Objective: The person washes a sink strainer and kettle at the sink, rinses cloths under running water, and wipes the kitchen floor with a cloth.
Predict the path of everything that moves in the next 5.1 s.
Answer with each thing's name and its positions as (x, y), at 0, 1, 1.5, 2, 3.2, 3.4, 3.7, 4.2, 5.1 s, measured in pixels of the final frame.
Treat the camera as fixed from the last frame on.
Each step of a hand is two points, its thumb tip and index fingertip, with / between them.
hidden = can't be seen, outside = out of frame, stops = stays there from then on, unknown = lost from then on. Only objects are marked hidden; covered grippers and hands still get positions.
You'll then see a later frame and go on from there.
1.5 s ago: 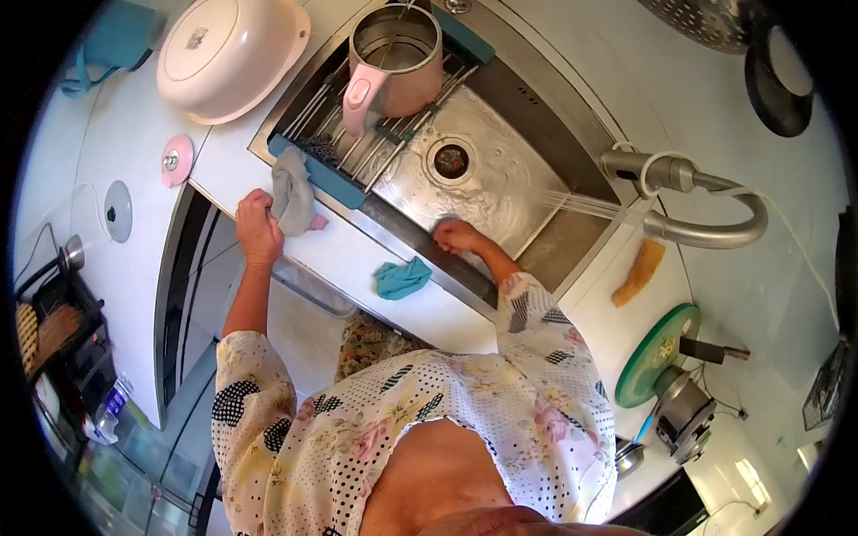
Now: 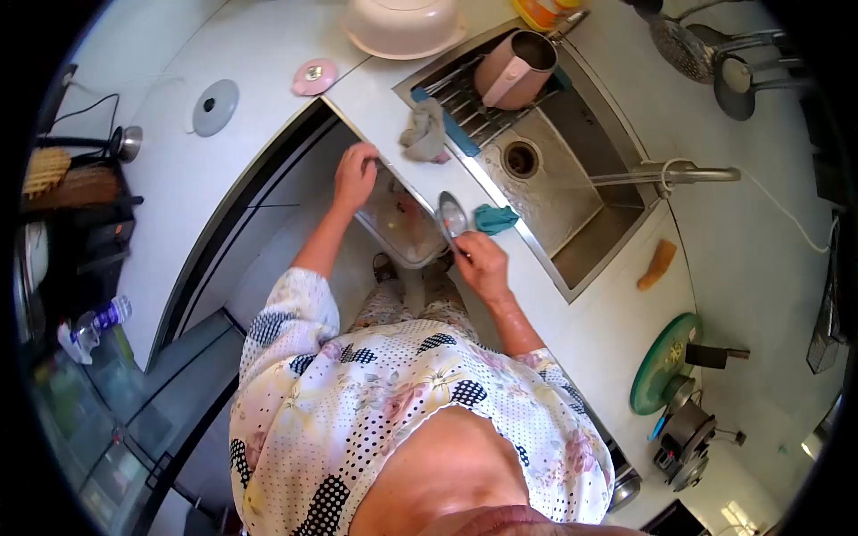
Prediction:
round metal mesh sink strainer: (453, 217) (382, 200) (374, 199) (539, 170) (522, 159) (522, 159) (522, 160) (516, 179) (355, 191)
left hand: (370, 162)/(373, 153) (319, 330)/(320, 329) (324, 338)/(325, 338) (361, 298)/(362, 298) (488, 237)/(494, 232) (467, 253)/(473, 246) (429, 273)/(433, 266) (407, 288)/(410, 284) (334, 349)/(335, 345)
right hand: (461, 252)/(459, 240) (393, 211)/(394, 214) (384, 209)/(386, 216) (549, 185)/(550, 182) (544, 197)/(545, 191) (522, 179)/(520, 174) (518, 174)/(516, 173) (520, 212)/(522, 202) (373, 201)/(373, 202)

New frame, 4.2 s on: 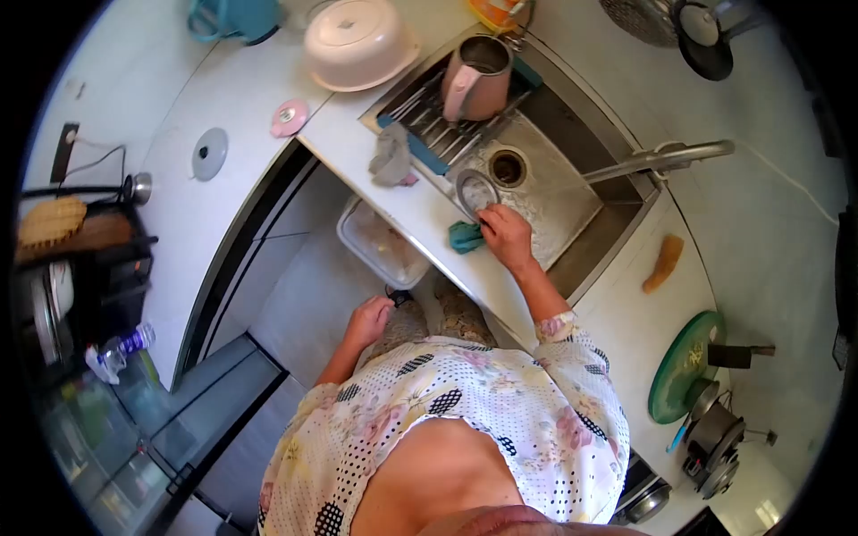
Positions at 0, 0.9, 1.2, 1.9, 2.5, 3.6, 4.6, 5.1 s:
round metal mesh sink strainer: (477, 193) (333, 221) (343, 236) (503, 205) (551, 204) (577, 168) (573, 176) (562, 183)
left hand: (386, 310)/(390, 306) (332, 369)/(333, 365) (333, 356)/(334, 352) (390, 292)/(390, 289) (534, 206)/(532, 201) (566, 180)/(560, 178) (557, 178)/(554, 178) (546, 183)/(546, 181)
right hand: (486, 226)/(484, 216) (350, 229)/(351, 230) (360, 244)/(361, 246) (528, 224)/(526, 216) (584, 207)/(588, 192) (596, 179)/(592, 175) (588, 185)/(588, 182) (580, 183)/(582, 177)

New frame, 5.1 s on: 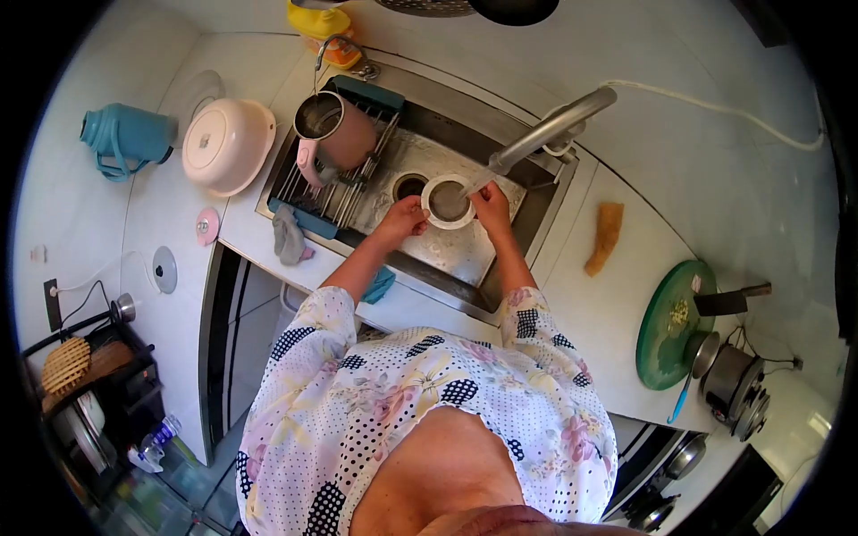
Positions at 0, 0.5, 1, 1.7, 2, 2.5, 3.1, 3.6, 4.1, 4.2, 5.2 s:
round metal mesh sink strainer: (449, 201) (452, 195) (403, 225) (286, 318) (256, 312) (263, 306) (310, 341) (411, 197) (409, 205) stops
teal cloth: (379, 284) (379, 284) (379, 284) (379, 284) (379, 284) (379, 284) (370, 286) (385, 302) (418, 303) (424, 295) (485, 261)
left hand: (428, 211)/(430, 206) (419, 206)/(420, 198) (407, 260)/(409, 248) (299, 329)/(301, 329) (271, 324)/(272, 324) (276, 320)/(279, 322) (308, 352)/(310, 357) (402, 203)/(403, 200) (370, 209)/(369, 200) (338, 227)/(338, 220) (349, 307)/(349, 300)
right hand: (470, 193)/(472, 185) (470, 195)/(472, 193) (420, 229)/(430, 224) (361, 272)/(365, 257) (362, 271)/(370, 255) (365, 270)/(369, 255) (364, 273)/(369, 257) (400, 315)/(392, 303) (430, 300)/(423, 291) (433, 291)/(428, 280) (499, 275)/(496, 263)

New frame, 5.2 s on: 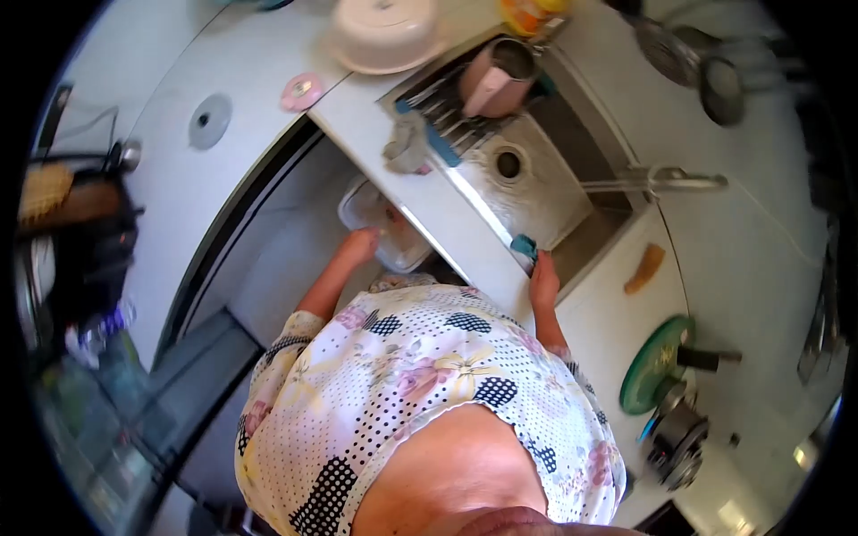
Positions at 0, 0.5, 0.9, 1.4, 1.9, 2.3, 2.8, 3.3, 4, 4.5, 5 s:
teal cloth: (526, 248) (570, 174) (522, 170) (494, 183) (475, 183) (513, 213) stops
pink electric kettle: (497, 78) (497, 78) (497, 78) (497, 78) (497, 78) (497, 78) (497, 78) (497, 78) (527, 85) (502, 146) (469, 245)
left hand: (375, 242)/(377, 235) (455, 222)/(459, 215) (508, 168)/(511, 165) (499, 176)/(496, 175) (500, 212)/(509, 194) (467, 195)/(473, 182) (470, 186)/(476, 175) (512, 129)/(496, 96) (490, 97)/(476, 90) (422, 184)/(409, 167) (403, 293)/(386, 273)
right hand: (538, 264)/(539, 252) (588, 172)/(586, 170) (539, 155)/(540, 153) (504, 169)/(502, 160) (563, 106)/(559, 112) (595, 13)/(586, 25) (598, 14)/(589, 19) (599, 53)/(588, 49) (580, 256)/(579, 250) (645, 220)/(641, 216) (660, 204)/(651, 203)

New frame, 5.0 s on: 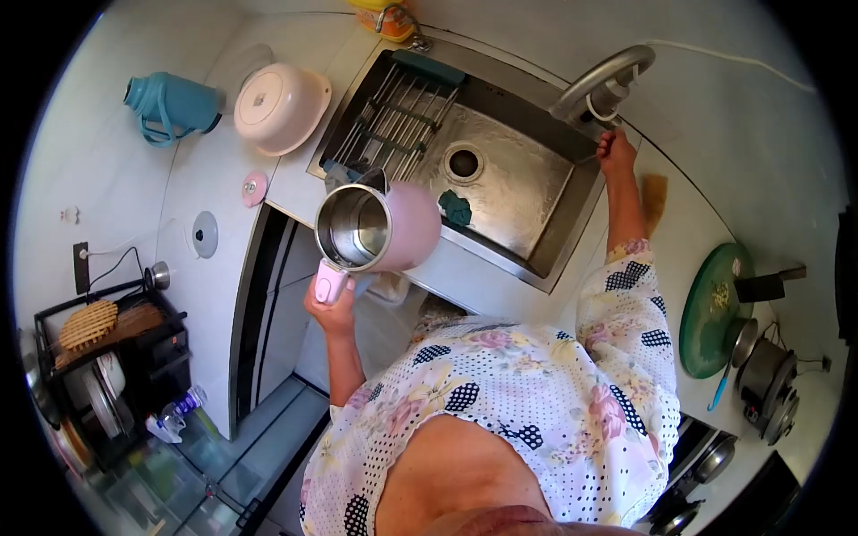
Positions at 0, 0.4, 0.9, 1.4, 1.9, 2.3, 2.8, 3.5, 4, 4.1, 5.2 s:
teal cloth: (454, 208) (454, 208) (479, 220) (514, 191) (511, 194) hidden hidden (515, 223) (509, 211) stops
pink electric kettle: (378, 228) (368, 238) (363, 239) (385, 230) (391, 225) (422, 215) (421, 204) (428, 195) (405, 192) (411, 192) (412, 181)
small steel saucepan with blue handle: (740, 342) (740, 342) (740, 342) (740, 342) (740, 342) (740, 342) (740, 342) (740, 342) (740, 342) (740, 342) (777, 206)
left hand: (349, 278)/(336, 267) (366, 285)/(355, 283) (378, 288)/(364, 282) (371, 275)/(361, 271) (388, 256)/(377, 249) (430, 237)/(428, 230) (461, 228)/(457, 223) (394, 216)/(386, 212) (377, 212)/(372, 215) stops
right hand: (618, 129)/(607, 133) (461, 204)/(456, 185) (489, 217)/(489, 214) (532, 180)/(521, 180) (511, 181)/(511, 180) (535, 159)/(540, 167) (542, 173)/(550, 177) (524, 220)/(528, 212) (577, 267)/(580, 258) (648, 277)/(649, 270) (749, 273)/(748, 271)

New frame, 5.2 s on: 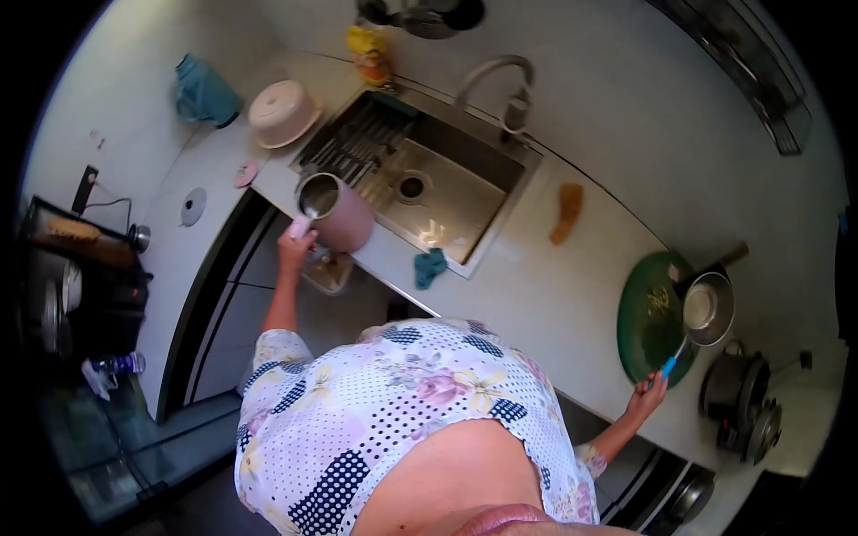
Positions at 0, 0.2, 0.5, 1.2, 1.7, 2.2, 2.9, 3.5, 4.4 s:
pink electric kettle: (335, 213) (334, 212) (329, 203) (358, 197) (378, 196) (378, 194) (374, 175) (298, 210) (169, 214)
small steel saucepan with blue handle: (706, 308) (583, 218) (353, 150) (378, 147) (417, 156) (413, 171) (399, 166) (469, 240) (382, 218)
left hand: (314, 232)/(310, 231) (316, 232)/(310, 232) (315, 221)/(309, 218) (346, 194)/(342, 183) (366, 193)/(363, 182) (362, 194)/(359, 184) (344, 188)/(337, 180) (281, 231)/(274, 227) (163, 230)/(161, 231)
right hand: (662, 372)/(662, 371) (592, 337)/(593, 333) (459, 270)/(459, 266) (433, 277)/(433, 273) (452, 289)/(452, 285) (455, 289)/(454, 287) (455, 288)/(453, 287) (504, 329)/(502, 329) (296, 278)/(303, 273)

